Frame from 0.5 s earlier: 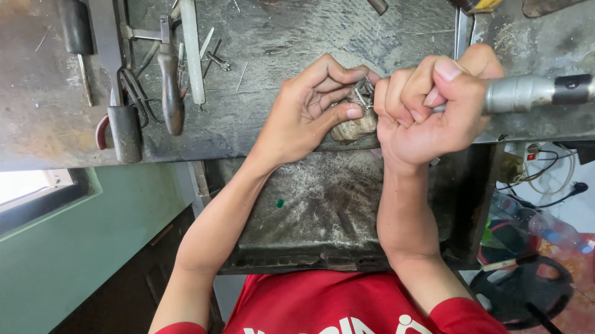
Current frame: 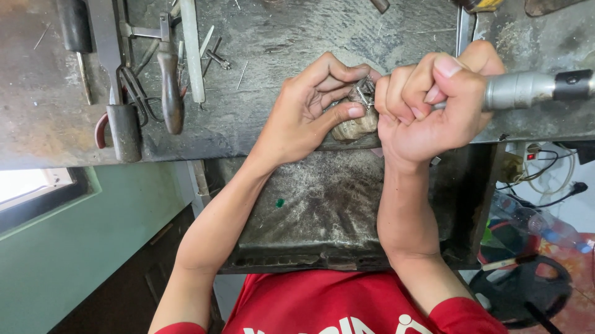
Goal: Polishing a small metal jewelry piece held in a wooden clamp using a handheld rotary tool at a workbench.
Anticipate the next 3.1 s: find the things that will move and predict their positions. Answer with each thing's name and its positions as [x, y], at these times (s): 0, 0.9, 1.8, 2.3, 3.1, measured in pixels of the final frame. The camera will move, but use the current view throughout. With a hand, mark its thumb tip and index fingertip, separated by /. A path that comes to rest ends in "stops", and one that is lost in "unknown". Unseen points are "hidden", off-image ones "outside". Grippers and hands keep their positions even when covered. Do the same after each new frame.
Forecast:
silver rotary tool handpiece: [509, 91] [504, 89] [498, 85] [498, 84] [535, 99]
left hand: [364, 111]/[357, 85] [365, 111]/[352, 93] [366, 109]/[345, 99] [366, 112]/[349, 98] [362, 110]/[358, 86]
right hand: [441, 65]/[453, 91] [437, 63]/[452, 89] [432, 61]/[445, 87] [433, 59]/[443, 86] [469, 70]/[469, 97]

